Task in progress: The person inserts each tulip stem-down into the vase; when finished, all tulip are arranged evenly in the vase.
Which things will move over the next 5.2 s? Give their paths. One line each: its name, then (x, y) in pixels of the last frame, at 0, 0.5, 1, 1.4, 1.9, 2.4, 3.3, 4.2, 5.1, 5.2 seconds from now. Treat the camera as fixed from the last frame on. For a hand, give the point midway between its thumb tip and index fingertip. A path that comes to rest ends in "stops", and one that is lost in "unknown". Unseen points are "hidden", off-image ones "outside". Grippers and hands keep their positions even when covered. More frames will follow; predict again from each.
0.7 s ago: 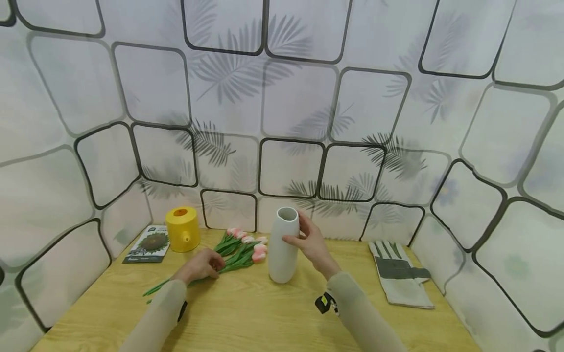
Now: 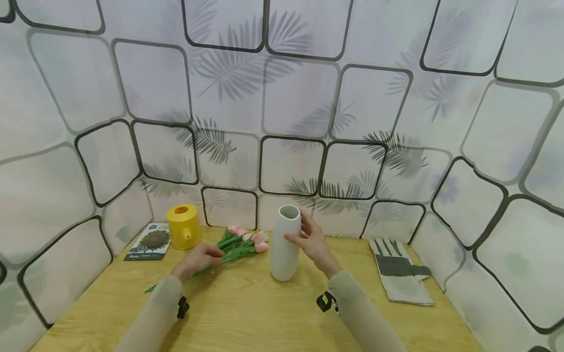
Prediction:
pink tulip: (233, 249) (231, 241) (238, 228) (235, 219) (233, 210) (228, 201) (221, 185) (223, 172) (264, 174) (268, 176)
left hand: (224, 258) (226, 246) (235, 231) (233, 226) (235, 213) (232, 202) (223, 182) (229, 172) (269, 180) (273, 183)

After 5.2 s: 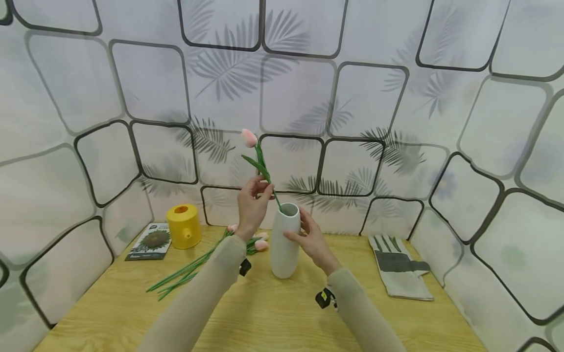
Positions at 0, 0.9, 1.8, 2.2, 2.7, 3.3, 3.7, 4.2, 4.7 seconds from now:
pink tulip: (266, 175) (294, 184) (297, 194) (292, 195) (294, 197) (298, 200) stops
left hand: (271, 181) (291, 197) (295, 203) (292, 204) (292, 203) (294, 206) (288, 203) (268, 210) (244, 228)

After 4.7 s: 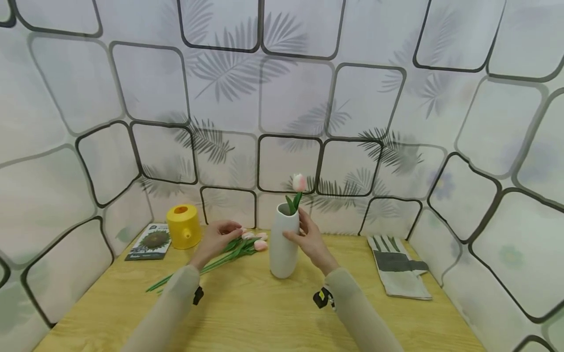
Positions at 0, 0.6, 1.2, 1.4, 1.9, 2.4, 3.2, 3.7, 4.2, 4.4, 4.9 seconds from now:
pink tulip: (236, 254) (236, 254) (236, 254) (236, 254) (242, 255) (238, 251) (236, 231) (241, 218) (239, 214) (238, 214) (228, 206)
left hand: (243, 228) (225, 245) (223, 258) (225, 260) (229, 262) (228, 257) (231, 231) (232, 223) (232, 218) (233, 217) (228, 206)

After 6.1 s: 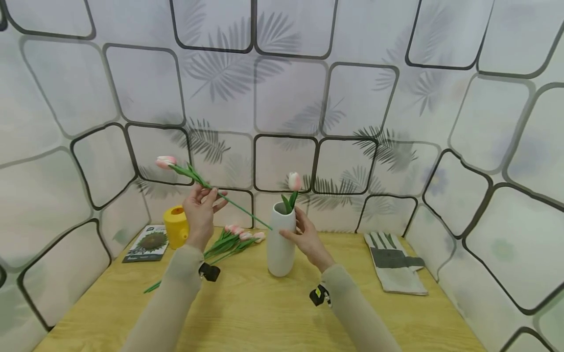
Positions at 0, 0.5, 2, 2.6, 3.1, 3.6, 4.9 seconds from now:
pink tulip: (210, 188) (209, 181) (262, 174) (279, 183) (285, 185) (285, 193) (284, 194)
left hand: (216, 185) (214, 177) (268, 179) (280, 193) (284, 199) (285, 198) (244, 218)

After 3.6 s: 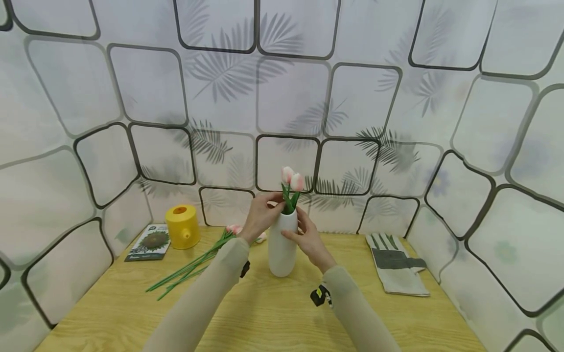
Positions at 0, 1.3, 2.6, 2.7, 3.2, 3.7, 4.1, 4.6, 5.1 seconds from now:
pink tulip: (241, 247) (241, 247) (241, 247) (241, 247) (240, 260) (239, 257) (237, 240) (236, 220) (235, 215)
left hand: (287, 199) (246, 219) (228, 252) (229, 254) (234, 258) (235, 256) (236, 236) (234, 220) (234, 213)

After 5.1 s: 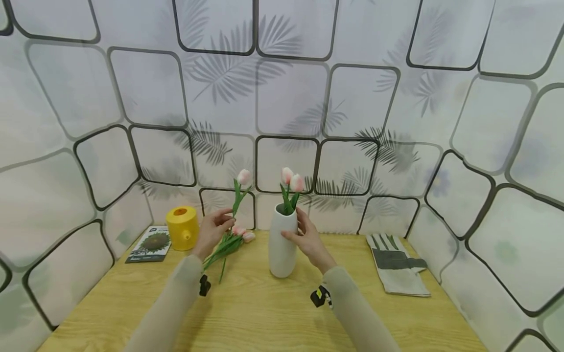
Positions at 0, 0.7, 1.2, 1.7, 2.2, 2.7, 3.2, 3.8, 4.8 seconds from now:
pink tulip: (234, 215) (223, 202) (213, 191) (208, 185) (210, 180) (221, 172) (245, 169) (269, 184) (281, 197)
left hand: (234, 214) (227, 203) (219, 190) (209, 181) (209, 176) (222, 168) (247, 168) (274, 190) (286, 209)

